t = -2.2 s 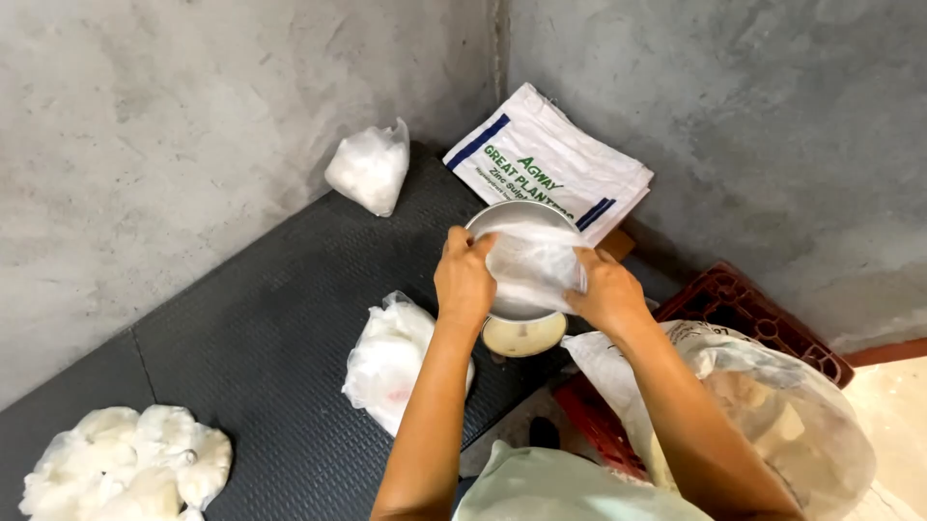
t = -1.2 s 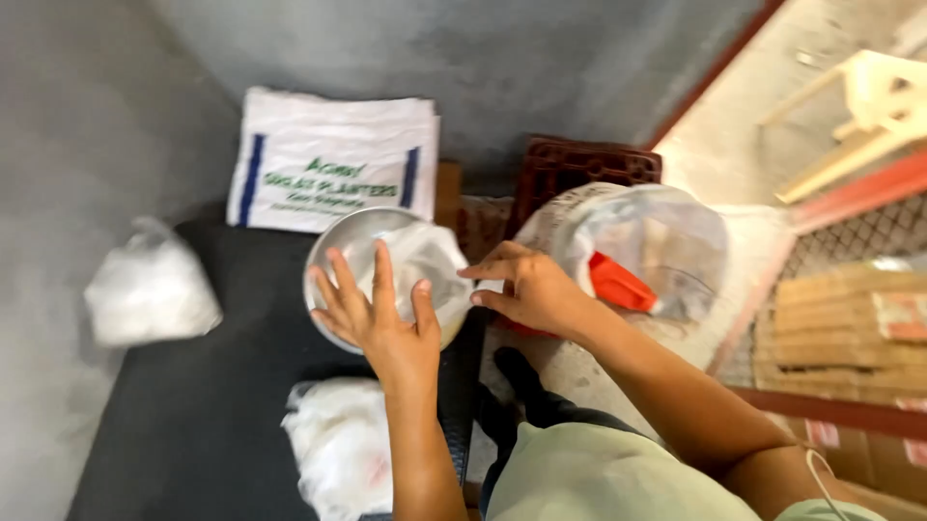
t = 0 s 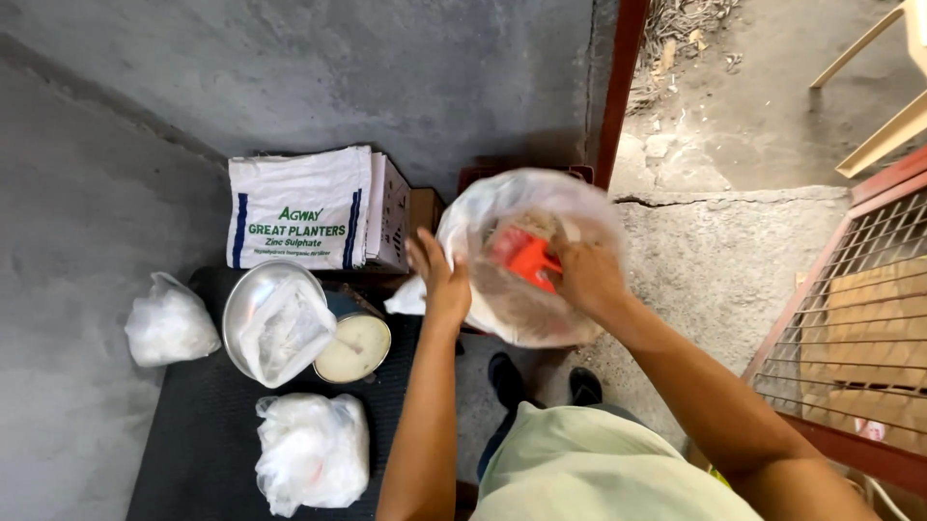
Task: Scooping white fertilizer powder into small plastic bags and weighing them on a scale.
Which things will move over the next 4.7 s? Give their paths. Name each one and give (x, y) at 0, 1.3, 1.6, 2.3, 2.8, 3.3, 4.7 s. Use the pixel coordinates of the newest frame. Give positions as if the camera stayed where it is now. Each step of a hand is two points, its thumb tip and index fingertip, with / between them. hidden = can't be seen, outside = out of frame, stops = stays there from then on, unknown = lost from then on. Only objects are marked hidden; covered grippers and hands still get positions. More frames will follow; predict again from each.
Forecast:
red plastic scoop: (529, 258) (515, 255) (503, 273) (390, 381) (238, 436) (184, 428) (568, 320)
large open white woven sack: (524, 258) (512, 265) (511, 269) (515, 312) (515, 312) (515, 312) (532, 292)
left hand: (461, 249)/(419, 222) (458, 266)/(423, 242) (460, 270)/(426, 245) (411, 326)/(385, 304) (295, 378)/(275, 362) (280, 378)/(253, 361) (487, 324)/(449, 309)
right hand: (543, 271)/(555, 250) (542, 270)/(553, 261) (543, 286)/(553, 274) (483, 315)/(492, 300) (325, 348)/(315, 323) (291, 346)/(287, 328) (577, 313)/(584, 300)

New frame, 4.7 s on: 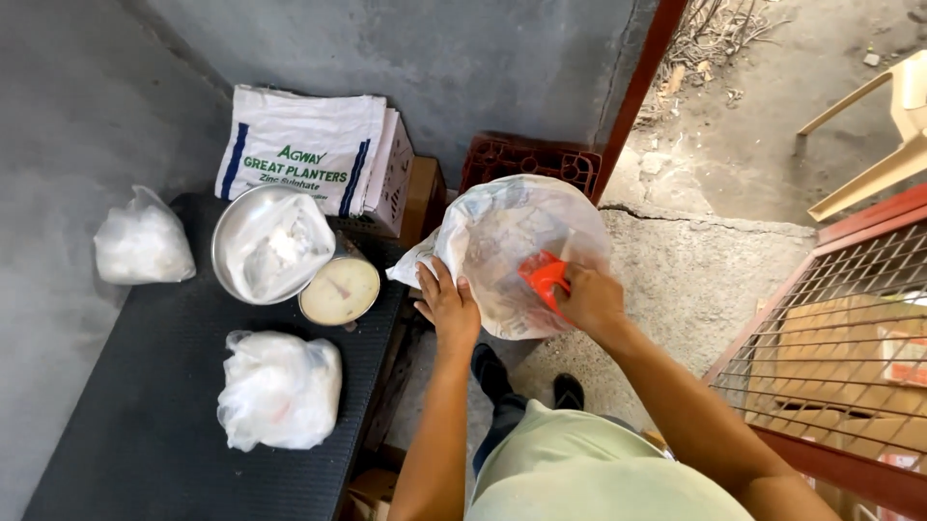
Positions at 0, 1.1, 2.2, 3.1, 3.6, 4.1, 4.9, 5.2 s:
small clear plastic bag: (287, 247) (287, 247) (287, 247) (282, 242) (265, 245) (289, 246) stops
red plastic scoop: (547, 278) (525, 228) (532, 273) (282, 240) (253, 235) (459, 223) (573, 254) (551, 248)
large open white woven sack: (516, 256) (517, 235) (516, 250) (479, 278) (479, 278) (479, 278) (530, 227) (519, 240)
left hand: (466, 279)/(432, 258) (465, 252)/(439, 225) (462, 263)/(432, 244) (286, 288)/(256, 270) (276, 282)/(243, 263) (404, 278)/(365, 246) (458, 230)/(435, 211) (466, 229)/(438, 199)
right hand: (555, 286)/(564, 275) (530, 240)/(542, 236) (560, 289)/(568, 278) (303, 244)/(303, 222) (282, 240)/(278, 226) (485, 236)/(496, 236) (587, 269)/(599, 263) (560, 261)/(572, 257)

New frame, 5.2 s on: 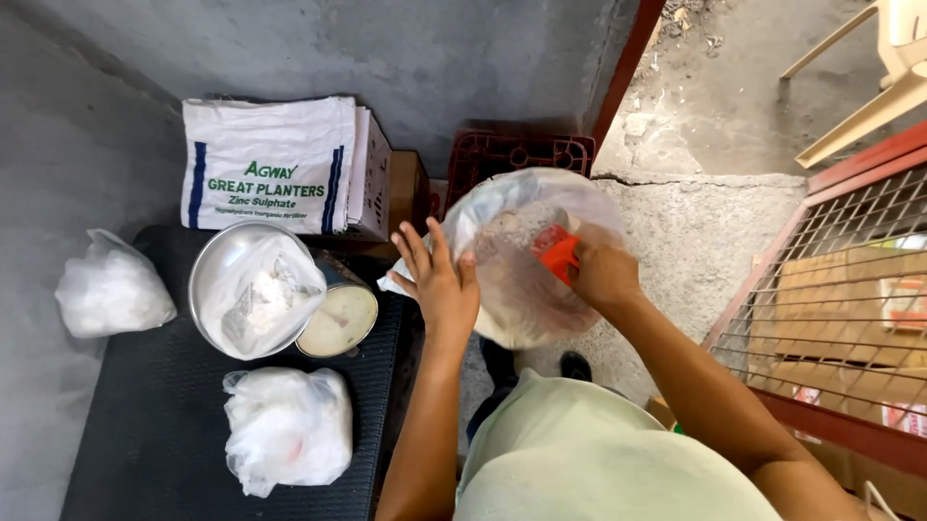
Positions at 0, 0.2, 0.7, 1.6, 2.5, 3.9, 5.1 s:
red plastic scoop: (558, 253) (552, 247) (539, 235) (527, 225) (463, 315) (462, 286) (526, 251)
large open white woven sack: (527, 258) (528, 271) (532, 251) (540, 256) (518, 281) (518, 281) (538, 252)
left hand: (467, 253)/(431, 223) (506, 252)/(462, 209) (487, 188)/(485, 183) (487, 199)/(484, 185) (366, 347)/(344, 334) (370, 359)/(318, 333) (468, 233)/(459, 212)
right hand: (570, 267)/(582, 259) (562, 264)/(576, 257) (547, 252)/(557, 247) (535, 241)/(542, 237) (506, 325)/(516, 307) (494, 302)/(509, 307) (535, 265)/(547, 261)

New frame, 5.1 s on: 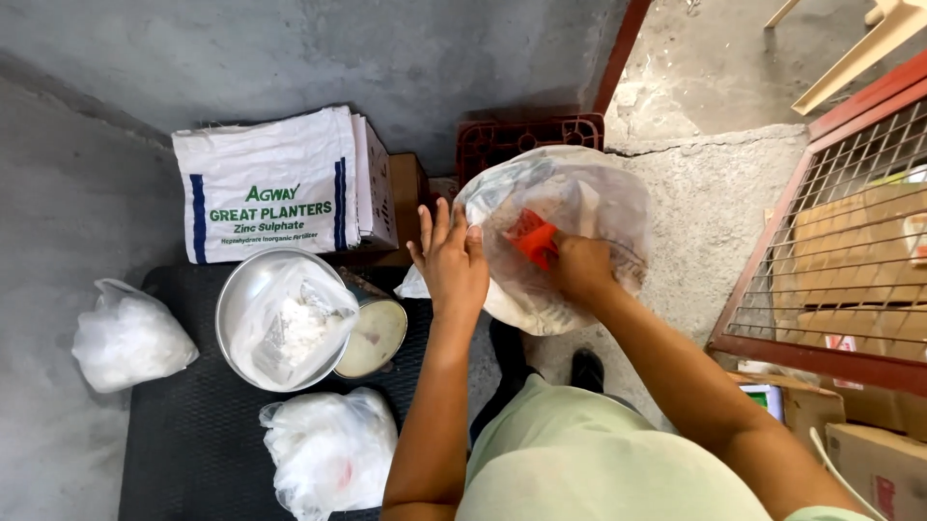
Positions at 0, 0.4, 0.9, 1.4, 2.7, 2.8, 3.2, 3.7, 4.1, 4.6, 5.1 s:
small clear plastic bag: (300, 324) (300, 324) (300, 324) (300, 324) (291, 335) (287, 339) (297, 327) stops
red plastic scoop: (533, 239) (523, 224) (519, 213) (524, 238) (314, 356) (298, 360) (257, 366) (468, 306) (645, 282) (571, 274) (503, 235)
left hand: (475, 228)/(461, 207) (475, 225)/(463, 204) (471, 221)/(459, 203) (464, 226)/(444, 207) (330, 397)/(287, 385) (333, 391)/(290, 378) (327, 397)/(286, 382) (377, 394)/(336, 381) (512, 337)/(480, 319) (499, 287)/(455, 268) (461, 251)/(448, 231)
right hand: (545, 253)/(556, 247) (534, 234)/(545, 230) (523, 221)/(534, 215) (541, 254)/(550, 245) (338, 359)/(341, 335) (324, 350)/(319, 344) (295, 359)/(294, 359) (508, 317)/(521, 311) (678, 295)/(691, 295) (583, 285)/(594, 274) (513, 246)/(525, 236)

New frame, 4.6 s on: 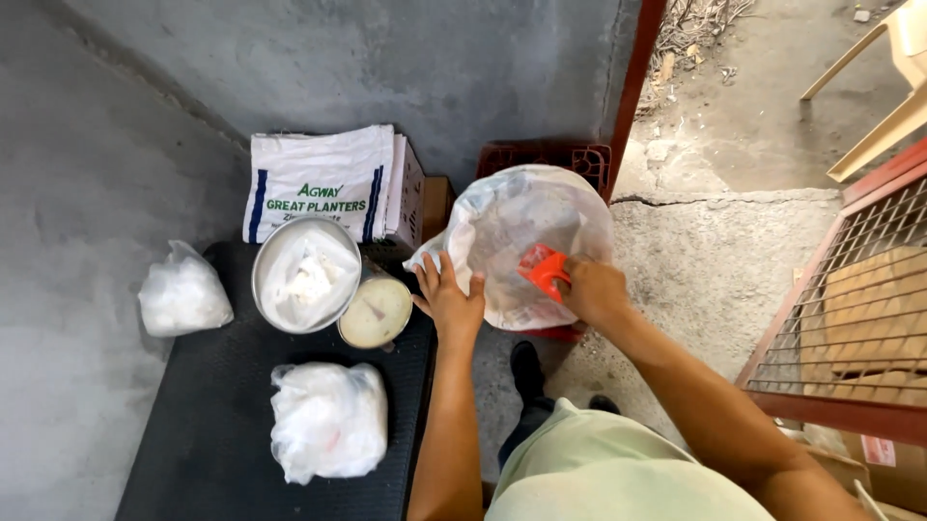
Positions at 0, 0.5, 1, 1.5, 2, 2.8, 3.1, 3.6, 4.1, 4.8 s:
small clear plastic bag: (310, 276) (310, 276) (310, 276) (310, 276) (310, 276) (310, 276) (310, 276) (310, 276) (310, 276) (289, 292)
red plastic scoop: (546, 271) (496, 235) (498, 219) (501, 228) (551, 233) (539, 217) (531, 234) (527, 295) (421, 282) (296, 288)
large open white woven sack: (524, 246) (524, 232) (527, 235) (502, 237) (521, 234) (533, 239) (531, 249) (517, 250) stops
left hand: (480, 273)/(444, 252) (445, 230)/(439, 215) (448, 229)/(443, 215) (437, 220)/(429, 199) (490, 226)/(476, 200) (482, 221)/(469, 198) (472, 234)/(458, 208) (448, 284)/(426, 261) (308, 341)/(267, 330) (299, 318)/(270, 299)
right hand: (555, 281)/(568, 274) (503, 245)/(516, 239) (500, 224)/(510, 217) (509, 246)/(523, 239) (556, 244)/(570, 243) (542, 221)/(552, 219) (544, 247)/(554, 243) (560, 310)/(568, 301) (453, 291)/(462, 267) (314, 283)/(319, 277)

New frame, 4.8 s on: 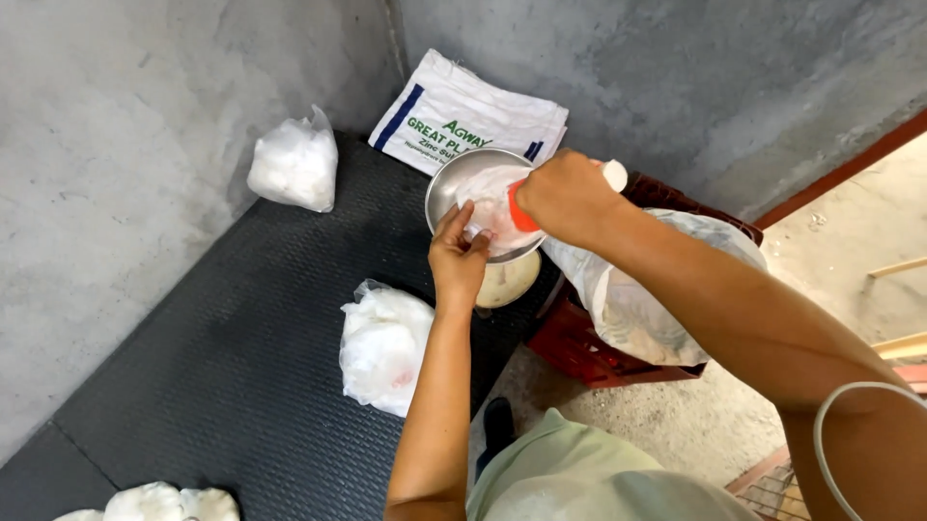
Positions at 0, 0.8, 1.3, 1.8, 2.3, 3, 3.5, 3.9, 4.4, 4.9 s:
red plastic scoop: (524, 204) (656, 260) (759, 357) (702, 338) (703, 286) (690, 301) (713, 289) (717, 292) (671, 273) (673, 264)
large open white woven sack: (659, 289) (659, 289) (659, 289) (653, 288) (629, 279) (638, 290) (639, 292) (651, 274) (584, 267) (590, 253)
left hand: (488, 236)/(472, 204) (562, 255)/(544, 217) (793, 296)/(800, 257) (749, 263)/(770, 230) (715, 195)/(729, 188) (680, 192)/(688, 181) (657, 201)/(673, 183) (674, 205)/(709, 177) (627, 184)/(646, 158) (644, 168)/(661, 144)
right hand: (547, 208)/(556, 204) (680, 280)/(682, 290) (777, 367)/(771, 374) (704, 345)/(698, 342) (716, 298)/(708, 293) (713, 314)/(724, 300) (734, 307)/(741, 292) (740, 300)/(747, 292) (682, 295)/(684, 282) (670, 288)/(680, 267)

